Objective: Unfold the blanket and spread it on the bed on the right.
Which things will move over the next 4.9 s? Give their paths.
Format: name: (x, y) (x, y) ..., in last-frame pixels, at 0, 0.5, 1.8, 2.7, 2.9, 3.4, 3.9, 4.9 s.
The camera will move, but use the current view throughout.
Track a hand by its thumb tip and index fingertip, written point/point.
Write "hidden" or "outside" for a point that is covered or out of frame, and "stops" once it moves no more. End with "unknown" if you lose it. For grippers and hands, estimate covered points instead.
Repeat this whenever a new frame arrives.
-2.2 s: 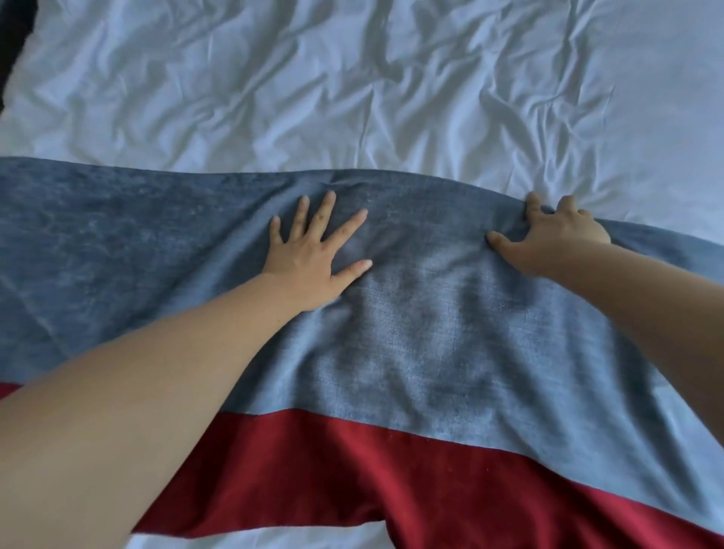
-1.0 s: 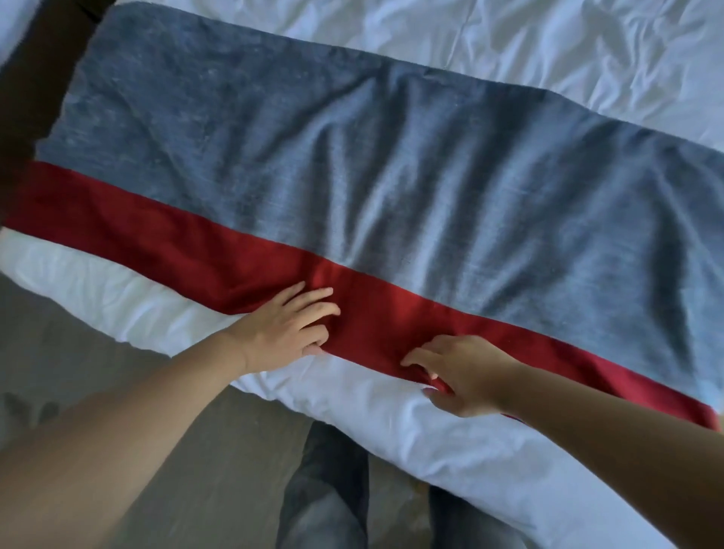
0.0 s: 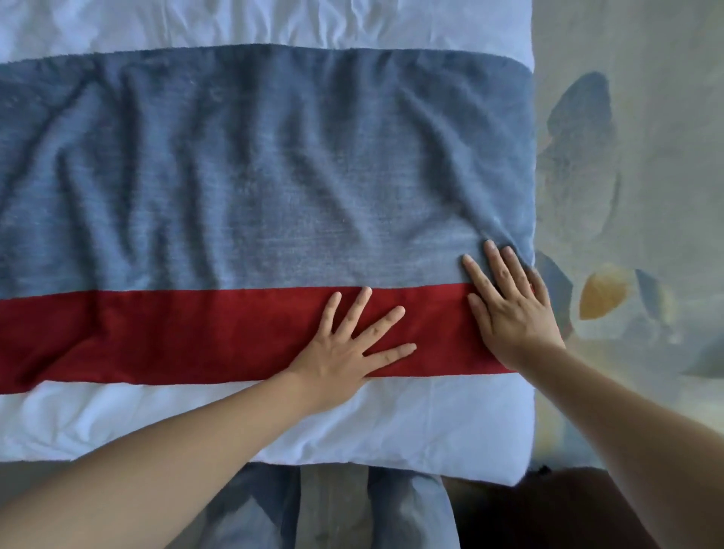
blue-gray blanket with red stripe: (107, 209) (121, 210) (109, 225) (286, 218) (257, 214) (220, 229) (205, 234) (288, 230)
left hand: (368, 367)/(409, 336) (454, 351)/(462, 294) (425, 306)/(424, 245) (21, 241)/(15, 194) outside outside outside (33, 372)/(33, 320)
right hand: (474, 295)/(474, 257) (494, 298)/(526, 259) (437, 222)/(443, 179) (124, 225)/(128, 188) outside outside outside (52, 372)/(19, 339)

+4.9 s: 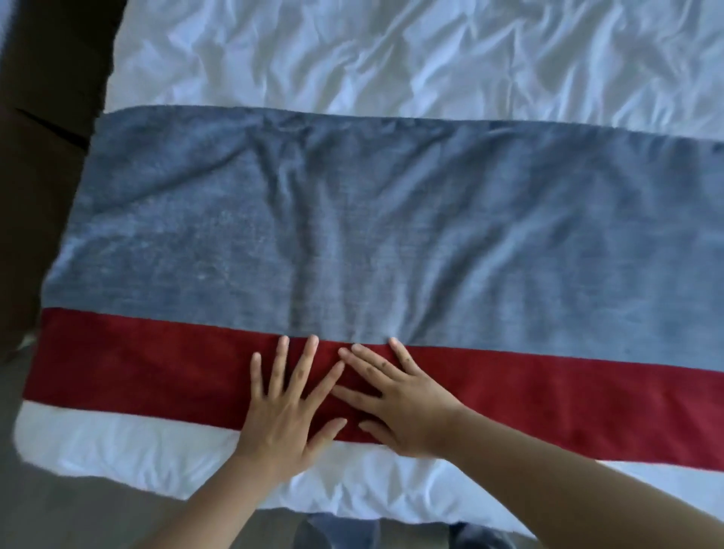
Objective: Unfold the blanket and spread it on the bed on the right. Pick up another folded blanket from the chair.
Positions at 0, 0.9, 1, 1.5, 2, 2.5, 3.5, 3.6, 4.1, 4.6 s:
blue-gray blanket with red stripe: (498, 283) (707, 300) stops
left hand: (341, 417)/(335, 360) (693, 402)/(642, 326) outside unknown
right hand: (366, 420)/(336, 381) outside outside unknown

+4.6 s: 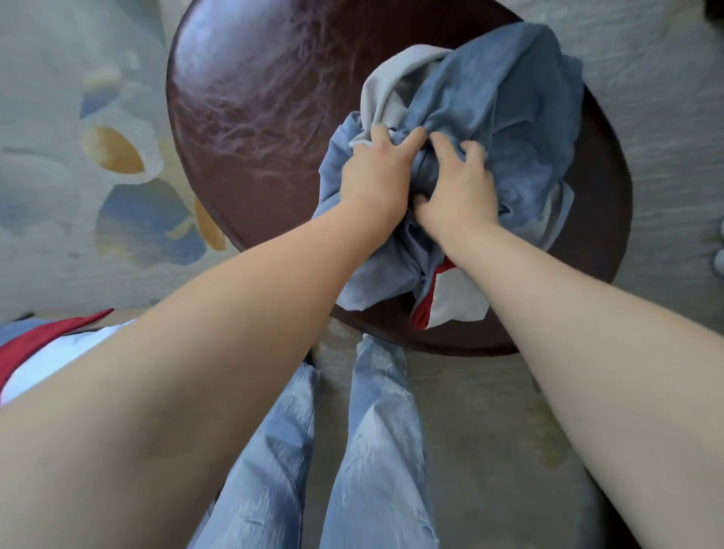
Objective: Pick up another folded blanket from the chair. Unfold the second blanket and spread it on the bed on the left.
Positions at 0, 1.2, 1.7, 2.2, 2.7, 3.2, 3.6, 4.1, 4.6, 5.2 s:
blue-gray blanket with red stripe: (447, 175) outside hidden hidden outside outside outside outside outside outside

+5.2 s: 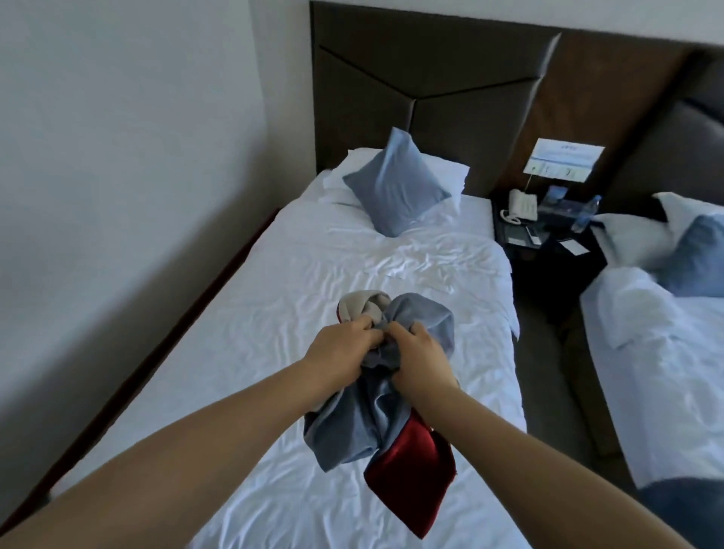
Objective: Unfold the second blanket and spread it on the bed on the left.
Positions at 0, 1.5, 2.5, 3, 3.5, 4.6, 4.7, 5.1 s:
blue-gray blanket with red stripe: (382, 396) (343, 455) (343, 450) (343, 437) (347, 418) (347, 389) (344, 388) (334, 383)
left hand: (373, 353)/(382, 344) (339, 435)/(347, 427) (321, 493)/(326, 462) (297, 412)/(317, 407) (343, 450)/(356, 431) (360, 451)/(365, 417) (354, 464)/(359, 430) (357, 444)/(348, 422)
right hand: (395, 368)/(383, 336) (354, 450)/(352, 433) (356, 470)/(360, 441) (374, 443)/(381, 415) (343, 458)/(348, 430) (359, 456)/(368, 433) (348, 473)/(362, 443) (342, 475)/(351, 448)

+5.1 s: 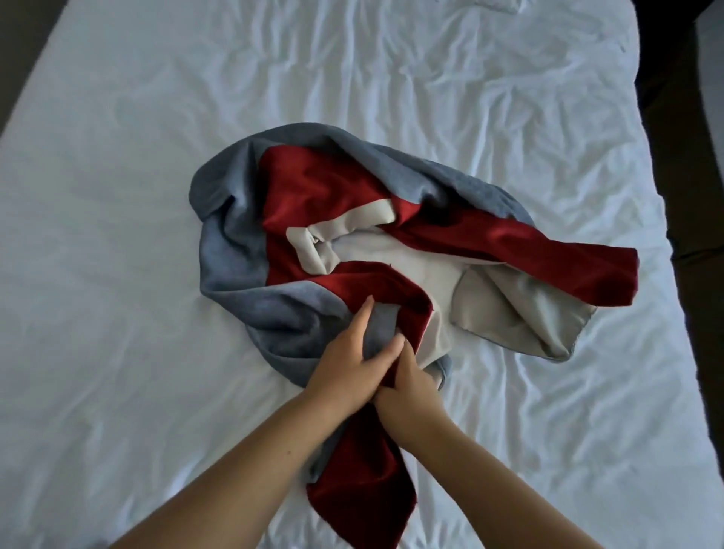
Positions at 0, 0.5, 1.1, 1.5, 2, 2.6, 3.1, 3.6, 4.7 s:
blue-gray blanket with red stripe: (328, 221) (282, 210) (205, 190) (229, 203) (238, 229) (251, 277) (249, 303) (269, 288) (344, 272)
left hand: (404, 335)/(372, 292) (248, 331)/(277, 308) outside (179, 315)/(150, 267) (100, 352)/(119, 342) (206, 414)/(221, 400) (212, 469)/(192, 458) (386, 334)/(391, 287) (448, 309)/(492, 258)
right hand: (384, 394)/(386, 336) (194, 415)/(205, 367) (144, 262)/(128, 203) (266, 277)/(261, 238) (218, 299)/(219, 292) (307, 382)/(288, 367) (286, 459)/(264, 436) (478, 303)/(491, 245) (569, 355)/(572, 307)

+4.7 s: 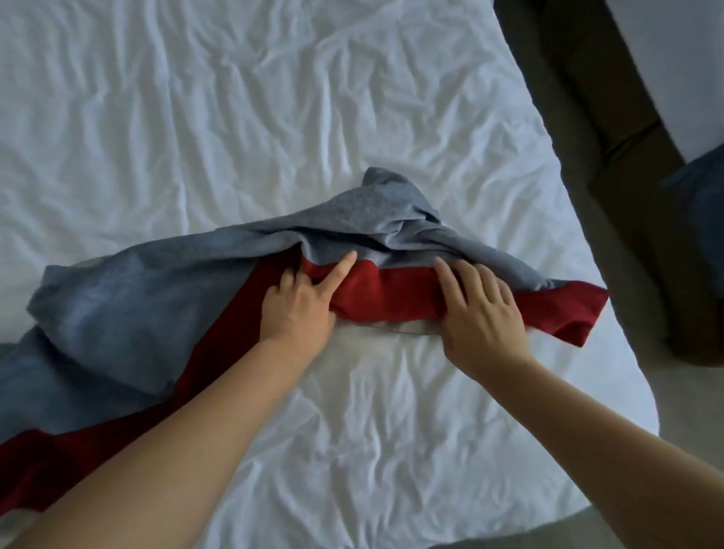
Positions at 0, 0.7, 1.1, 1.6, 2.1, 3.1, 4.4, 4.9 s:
blue-gray blanket with red stripe: (187, 317) (204, 379) (186, 384) (33, 409) outside outside outside outside
left hand: (332, 307)/(349, 245) (371, 501)/(380, 417) (159, 354)/(169, 346) outside outside outside outside outside
right hand: (456, 317)/(449, 267) (424, 418)/(448, 420) (191, 360)/(186, 343) outside outside outside outside outside

